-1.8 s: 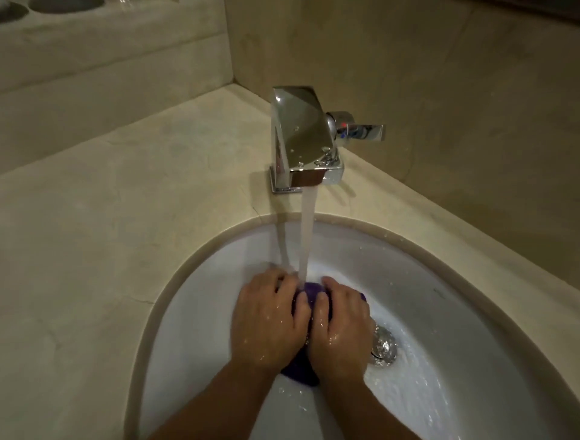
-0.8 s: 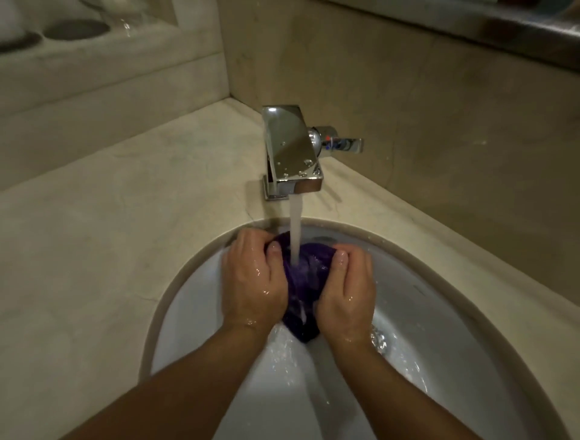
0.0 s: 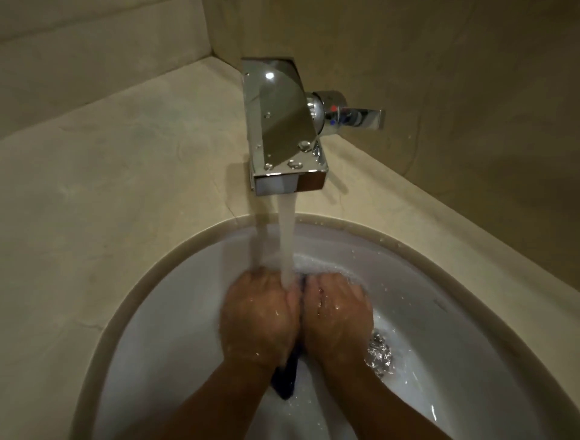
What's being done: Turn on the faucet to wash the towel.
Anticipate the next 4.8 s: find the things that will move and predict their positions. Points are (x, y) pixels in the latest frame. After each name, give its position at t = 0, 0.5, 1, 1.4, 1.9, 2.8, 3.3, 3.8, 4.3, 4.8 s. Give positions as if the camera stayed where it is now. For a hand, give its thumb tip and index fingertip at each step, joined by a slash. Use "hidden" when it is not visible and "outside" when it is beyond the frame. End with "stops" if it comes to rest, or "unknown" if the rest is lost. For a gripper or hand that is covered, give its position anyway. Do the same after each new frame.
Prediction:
purple towel: (288, 367) (297, 316) (284, 302) (295, 287) (300, 276) (298, 282) (299, 276) (298, 316) (288, 294) (291, 286)
left hand: (290, 276)/(282, 291) (304, 345)/(275, 286) (249, 293)/(264, 257) (290, 285)/(285, 278) (295, 268)/(284, 272) (294, 291)/(287, 286) (292, 282)/(286, 281) (295, 312)/(276, 320) (289, 286)/(288, 290) (291, 280)/(293, 286)
right hand: (304, 293)/(306, 299) (335, 266)/(319, 281) (317, 270)/(317, 264) (303, 288)/(299, 280) (299, 276)/(301, 287) (318, 281)/(298, 280) (312, 264)/(295, 269) (317, 297)/(314, 307) (309, 281)/(292, 282) (304, 271)/(289, 281)

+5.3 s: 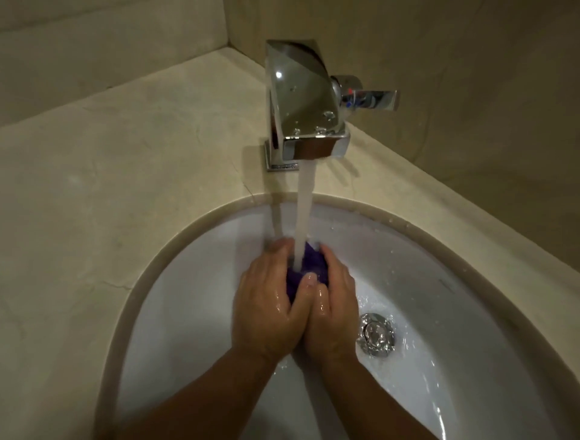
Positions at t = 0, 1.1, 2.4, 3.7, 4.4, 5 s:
purple towel: (306, 270) (309, 278) (318, 257) (308, 275) (300, 347) (305, 339)
left hand: (311, 271)/(301, 249) (287, 261)/(301, 249) (297, 247)/(298, 258) (295, 246)/(297, 262) (295, 270)/(287, 284) (305, 260)/(296, 288)
right hand: (318, 279)/(317, 245) (338, 232)/(320, 252) (331, 246)/(313, 239) (326, 238)/(306, 247) (309, 271)/(303, 272) (319, 258)/(315, 273)

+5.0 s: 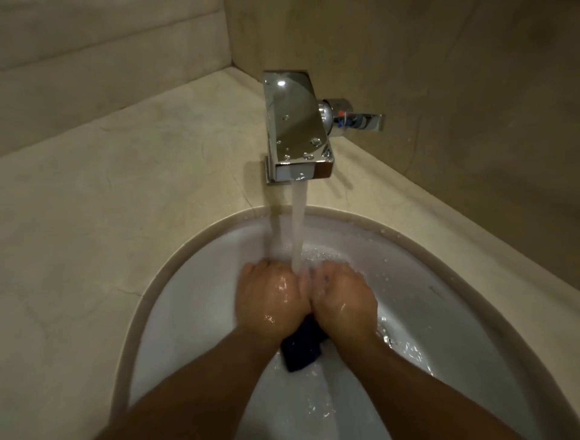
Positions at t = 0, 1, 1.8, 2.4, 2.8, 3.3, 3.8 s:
purple towel: (304, 343) (297, 348) (301, 296) (313, 290) (307, 338) (308, 296) (308, 278)
left hand: (303, 268)/(295, 294) (298, 273)/(278, 281) (278, 279)/(275, 287) (301, 282)/(297, 299) (306, 268)/(299, 295) (272, 300)/(276, 277) (302, 266)/(292, 281)
right hand: (316, 266)/(314, 279) (304, 274)/(306, 273) (323, 279)/(309, 290) (319, 274)/(309, 280) (320, 264)/(313, 284) (339, 284)/(340, 272) (323, 265)/(310, 276)

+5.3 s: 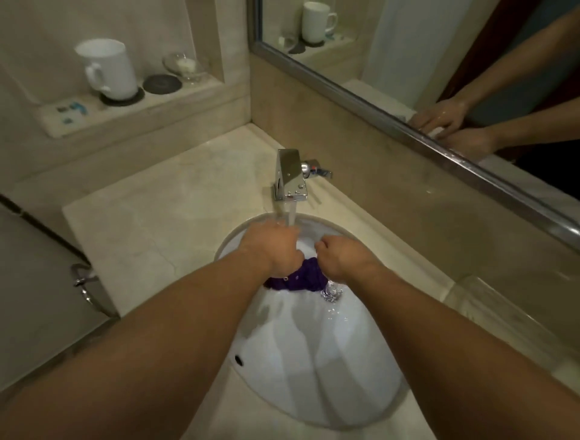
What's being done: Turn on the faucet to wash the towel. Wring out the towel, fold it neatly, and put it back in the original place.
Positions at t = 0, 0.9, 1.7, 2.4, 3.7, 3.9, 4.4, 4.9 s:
left hand: (299, 247)/(296, 230) (353, 180)/(358, 149) (379, 170)/(397, 135) (311, 149)/(335, 140) (334, 213)/(340, 210) (336, 214)/(340, 213) (334, 212)/(342, 212) (335, 210)/(344, 209)
right hand: (328, 244)/(325, 251) (403, 195)/(403, 215) (438, 197)/(449, 219) (350, 188)/(363, 214) (302, 267)/(317, 270) (282, 265)/(326, 258) (284, 263)/(306, 259) (302, 253)/(317, 252)

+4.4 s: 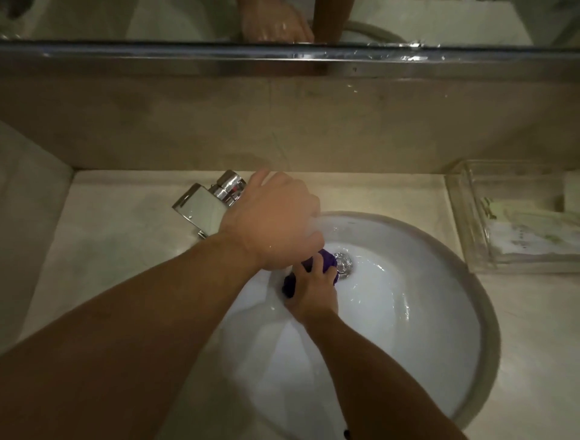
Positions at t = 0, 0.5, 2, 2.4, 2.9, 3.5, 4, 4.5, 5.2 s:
purple towel: (306, 272) (316, 284) (420, 305) (439, 228) (508, 232) (449, 304) (468, 194) outside outside
left hand: (322, 229)/(316, 210) (315, 222)/(316, 204) (470, 205)/(486, 237) (392, 143)/(411, 187) outside (527, 176)/(566, 221) (486, 120)/(575, 155) unknown
right hand: (283, 289)/(295, 262) (306, 279)/(317, 263) (499, 216)/(507, 246) (535, 195)/(564, 226) unknown

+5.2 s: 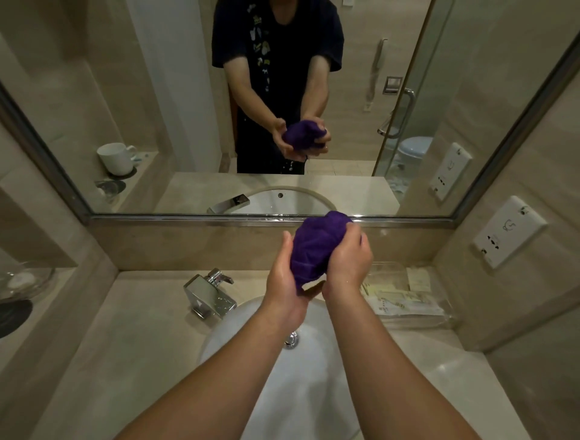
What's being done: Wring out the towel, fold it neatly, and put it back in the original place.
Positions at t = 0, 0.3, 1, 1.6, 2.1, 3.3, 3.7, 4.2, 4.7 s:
purple towel: (317, 247) (316, 251) (313, 301) (321, 222) (325, 209) (337, 99) (273, 84) (258, 84) (342, 14)
left hand: (290, 233)/(314, 237) (310, 215)/(317, 218) (303, 239)/(303, 259) (331, 250)/(320, 208) (328, 150)/(331, 152) outside outside outside outside/(338, 10)
right hand: (348, 224)/(333, 229) (329, 210)/(315, 218) (313, 247)/(316, 265) (340, 187)/(309, 206) (349, 186)/(333, 212) outside outside outside outside

